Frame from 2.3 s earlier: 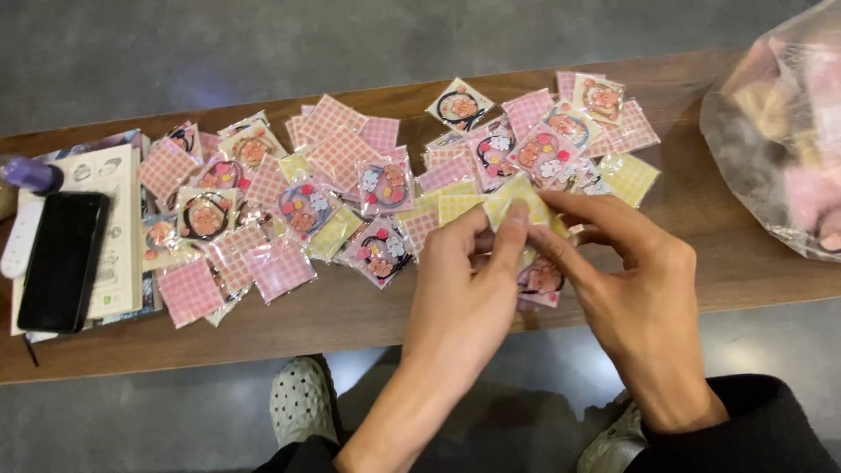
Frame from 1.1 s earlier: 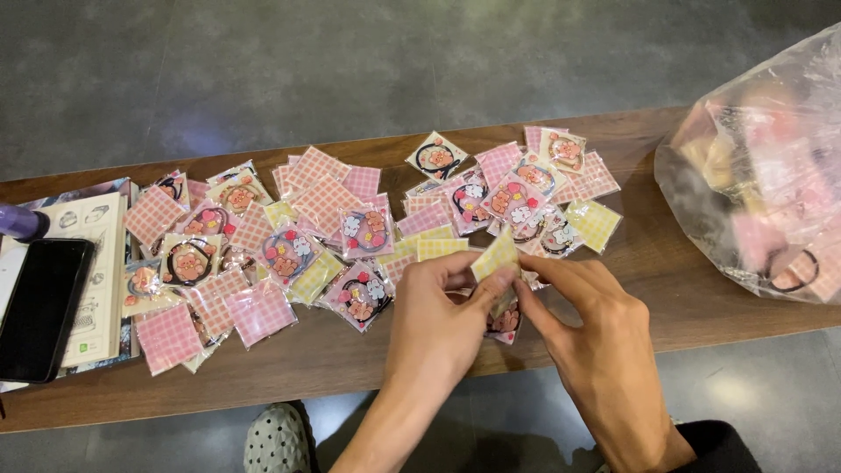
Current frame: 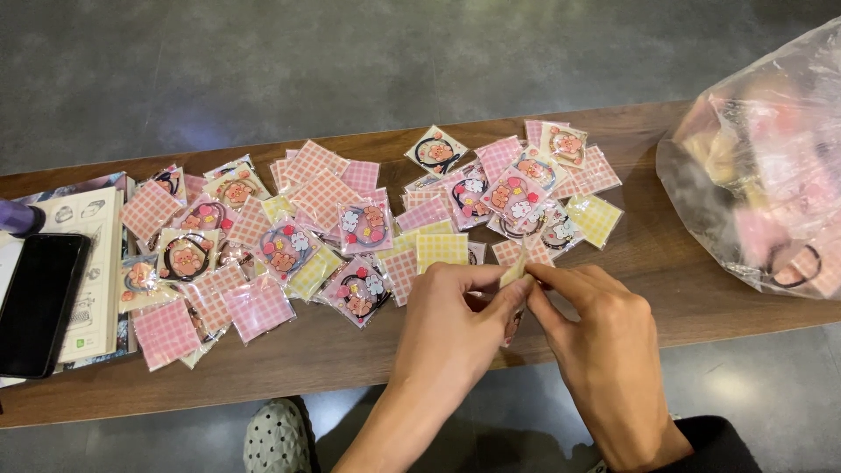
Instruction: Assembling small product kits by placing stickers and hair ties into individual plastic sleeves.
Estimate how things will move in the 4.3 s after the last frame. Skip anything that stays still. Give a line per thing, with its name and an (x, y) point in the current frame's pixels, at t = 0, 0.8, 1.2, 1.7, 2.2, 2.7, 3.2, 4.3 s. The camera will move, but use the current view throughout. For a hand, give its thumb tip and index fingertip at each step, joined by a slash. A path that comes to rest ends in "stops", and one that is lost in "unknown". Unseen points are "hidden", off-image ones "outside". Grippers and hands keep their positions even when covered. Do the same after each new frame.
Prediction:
pink gingham sleeve: (513, 325) (512, 331) (509, 329) (505, 327) (516, 331) hidden hidden (491, 323)
left hand: (527, 279)/(524, 317) (519, 279)/(529, 305) (512, 273)/(518, 264) (517, 280)/(522, 313) (525, 281)/(541, 305) (515, 285)/(532, 283) (514, 285)/(524, 315) (520, 272)/(503, 306)
right hand: (526, 293)/(528, 263) (527, 292)/(530, 262) (514, 300)/(512, 258) (524, 292)/(523, 269) (526, 290)/(521, 259) (553, 274)/(559, 253) (529, 289)/(526, 261) (582, 241)/(597, 239)

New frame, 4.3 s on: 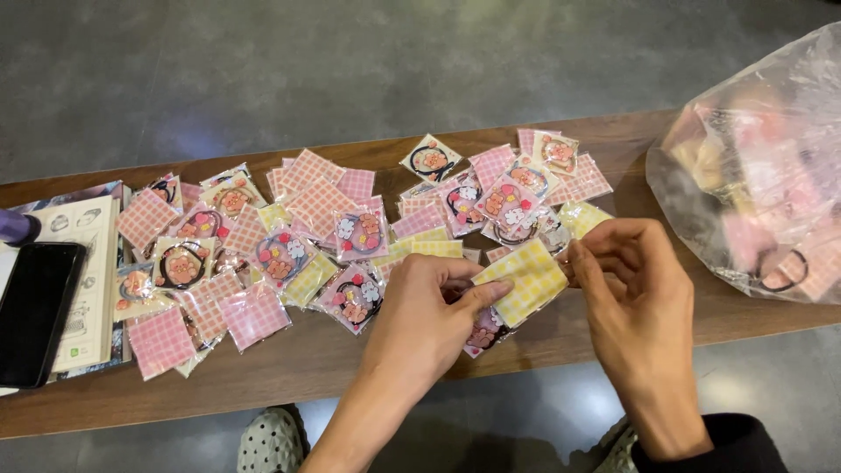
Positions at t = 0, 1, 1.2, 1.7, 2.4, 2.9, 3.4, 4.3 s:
yellow gingham sleeve: (522, 281) (513, 267) (509, 249) (521, 258) (537, 275) (538, 274) (523, 291) (528, 296)
dark hair tie: hidden (612, 339) (609, 370) (610, 368) (608, 369) (607, 368) (604, 365) (613, 367)
pink gingham sleeve: (485, 330) (502, 330) (498, 323) (511, 338) (514, 348) (513, 347) (502, 347) (497, 345)
left hand: (513, 279)/(496, 312) (505, 270)/(484, 250) (504, 253)/(503, 260) (528, 275)/(521, 272) (538, 289)/(531, 282) (538, 289)/(533, 283) (532, 263)/(477, 307) (516, 268)/(518, 269)
right hand: (573, 249)/(588, 246) (634, 234)/(659, 278) (582, 233)/(554, 248) (545, 280)/(543, 257) (552, 255)/(557, 284) (552, 258)/(557, 278) (537, 270)/(528, 278) (544, 266)/(534, 275)

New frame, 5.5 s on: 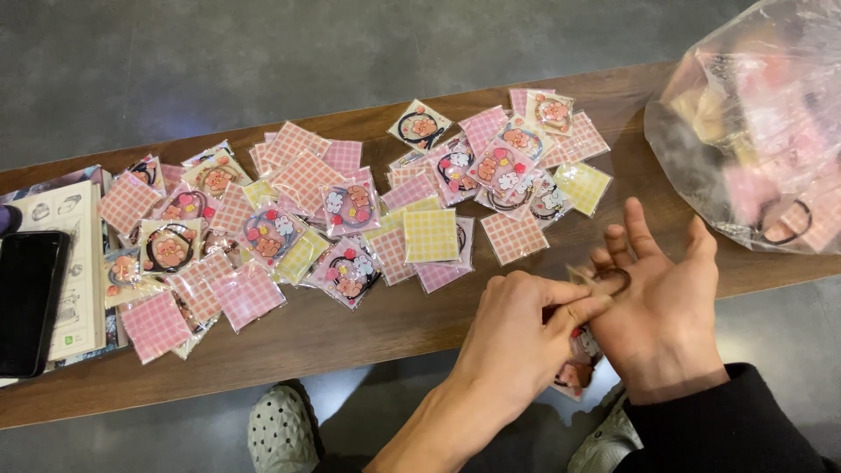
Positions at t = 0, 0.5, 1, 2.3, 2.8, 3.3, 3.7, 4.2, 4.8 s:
yellow gingham sleeve: (582, 280) (578, 261) (546, 221) outside hidden hidden hidden hidden hidden
dark hair tie: (610, 281) (579, 245) (536, 217) outside hidden hidden hidden hidden hidden
pink gingham sleeve: (576, 364) (567, 349) (525, 295) hidden (529, 230) (516, 206) (553, 212) (504, 223) (531, 228)
left hand: (602, 301)/(608, 300) (570, 278)/(580, 314) (518, 232)/(530, 225) unknown
right hand: (697, 222)/(629, 206) (678, 171)/(584, 167) (593, 191)/(565, 217) outside outside (557, 228)/(583, 176) (604, 217)/(599, 199) (537, 250)/(528, 229) (539, 259)/(545, 218)

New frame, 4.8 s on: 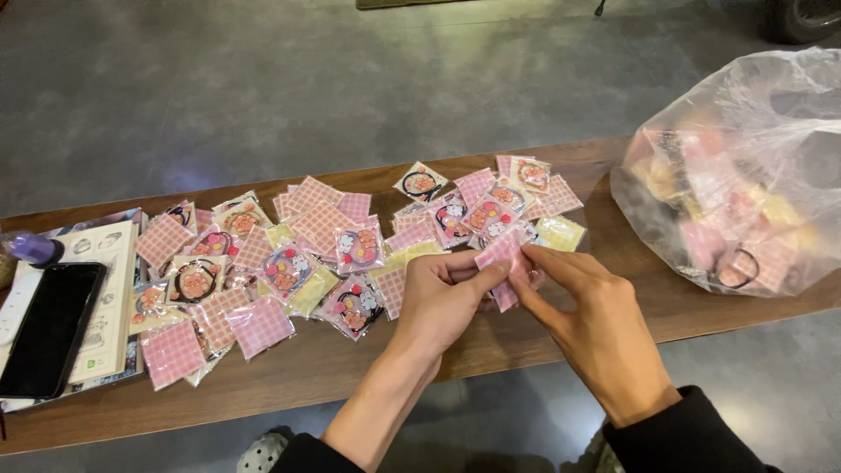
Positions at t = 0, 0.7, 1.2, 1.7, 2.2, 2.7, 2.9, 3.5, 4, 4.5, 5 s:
pink gingham sleeve: (506, 260) (518, 272) (521, 267) (526, 269) (534, 275) (531, 270) (535, 276) (521, 267) (510, 272) (505, 255) (518, 245)
black knotted hair tie: hidden hidden hidden hidden hidden hidden hidden hidden hidden (643, 266) (599, 274)
pink sticker packet: hidden hidden hidden hidden hidden hidden hidden hidden hidden (494, 212) (513, 285)
left hand: (508, 262)/(518, 272) (526, 276)/(542, 269) (536, 277)/(538, 308) (535, 284)/(539, 310) (529, 283)/(533, 305) (521, 277)/(530, 301) (521, 281)/(521, 305) (506, 266)/(499, 292) (499, 266)/(497, 282) (514, 282)/(498, 230) (507, 255)/(504, 256)
right hand: (513, 286)/(518, 254) (530, 279)/(527, 265) (535, 278)/(535, 263) (540, 276)/(543, 262) (552, 265)/(557, 251) (559, 255)/(560, 249) (573, 244)/(575, 240) (588, 246)/(558, 253) (547, 284)/(545, 284) (638, 220)/(649, 247) (540, 260)/(545, 257)

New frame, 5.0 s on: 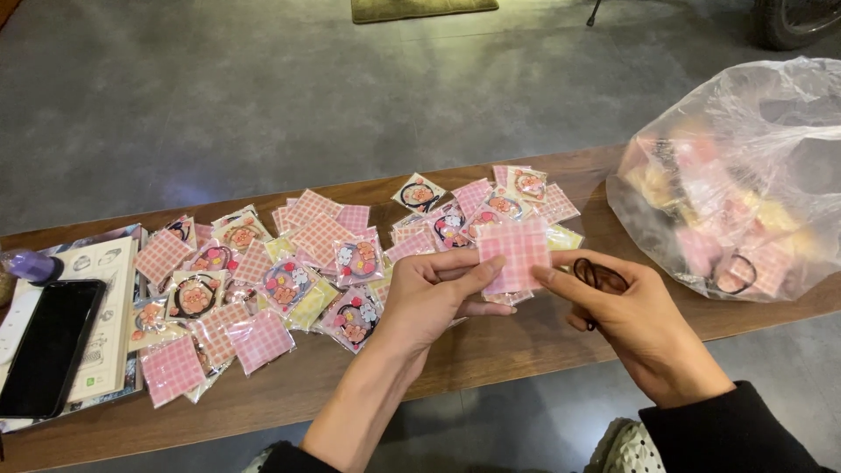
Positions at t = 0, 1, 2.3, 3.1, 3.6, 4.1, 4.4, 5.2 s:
pink gingham sleeve: (514, 256) (533, 278) (511, 290) (502, 283) (489, 279) (514, 284) (507, 282) (525, 299)
black knotted hair tie: (595, 284) (593, 283) (586, 291) (589, 296) (549, 290) (510, 271) (493, 272) (505, 275)
pink sticker packet: (510, 296) hidden hidden hidden hidden hidden hidden (510, 260)
left hand: (503, 266)/(501, 267) (522, 285)/(527, 279) (517, 272)/(455, 305) (486, 250)/(502, 255) (546, 328)/(543, 274) (504, 279)/(505, 238) (492, 257)/(503, 235) (512, 262)/(514, 226)
right hand: (536, 270)/(541, 267) (539, 262)/(577, 298) (535, 273)/(529, 278) (555, 266)/(537, 267) (583, 239)/(507, 256) (543, 261)/(512, 258) (546, 254)/(518, 262) (557, 252)/(527, 274)

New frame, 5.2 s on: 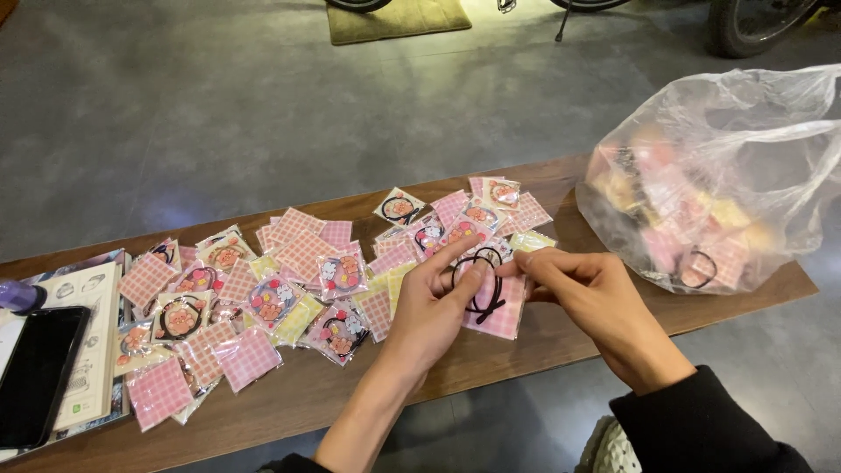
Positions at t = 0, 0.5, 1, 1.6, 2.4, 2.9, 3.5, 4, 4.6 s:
pink gingham sleeve: (498, 301) (597, 227) hidden hidden hidden hidden hidden hidden hidden
black knotted hair tie: (478, 280) (513, 284) (518, 300) (739, 164) hidden hidden hidden hidden hidden
pink sticker packet: (482, 265) (504, 292) (516, 302) (484, 295) hidden hidden hidden hidden hidden
pink gingham packet with hair tie: hidden (771, 170) (771, 170) (752, 165) (735, 160) (633, 225) (415, 364) (368, 328) (403, 325)
yellow gingham packet with cartoon sticker: (501, 193) (501, 193) (501, 193) (501, 193) (476, 209) (456, 221) (344, 342) (356, 317) (388, 313)
left hand: (483, 267)/(485, 233) (498, 286)/(512, 281) (513, 287)/(519, 268) (502, 308)/(498, 276) (497, 230)/(500, 210) (472, 224)/(469, 201) (373, 340)/(372, 332) (402, 315)/(404, 309) (430, 307)/(436, 305)
right hand: (524, 255)/(498, 277) (657, 198)/(623, 209) (526, 284)/(526, 271) (767, 162)/(752, 165) (725, 167)/(715, 156) (762, 92)/(739, 99) (417, 356)/(427, 350) (461, 328)/(407, 294) (443, 324)/(437, 286)

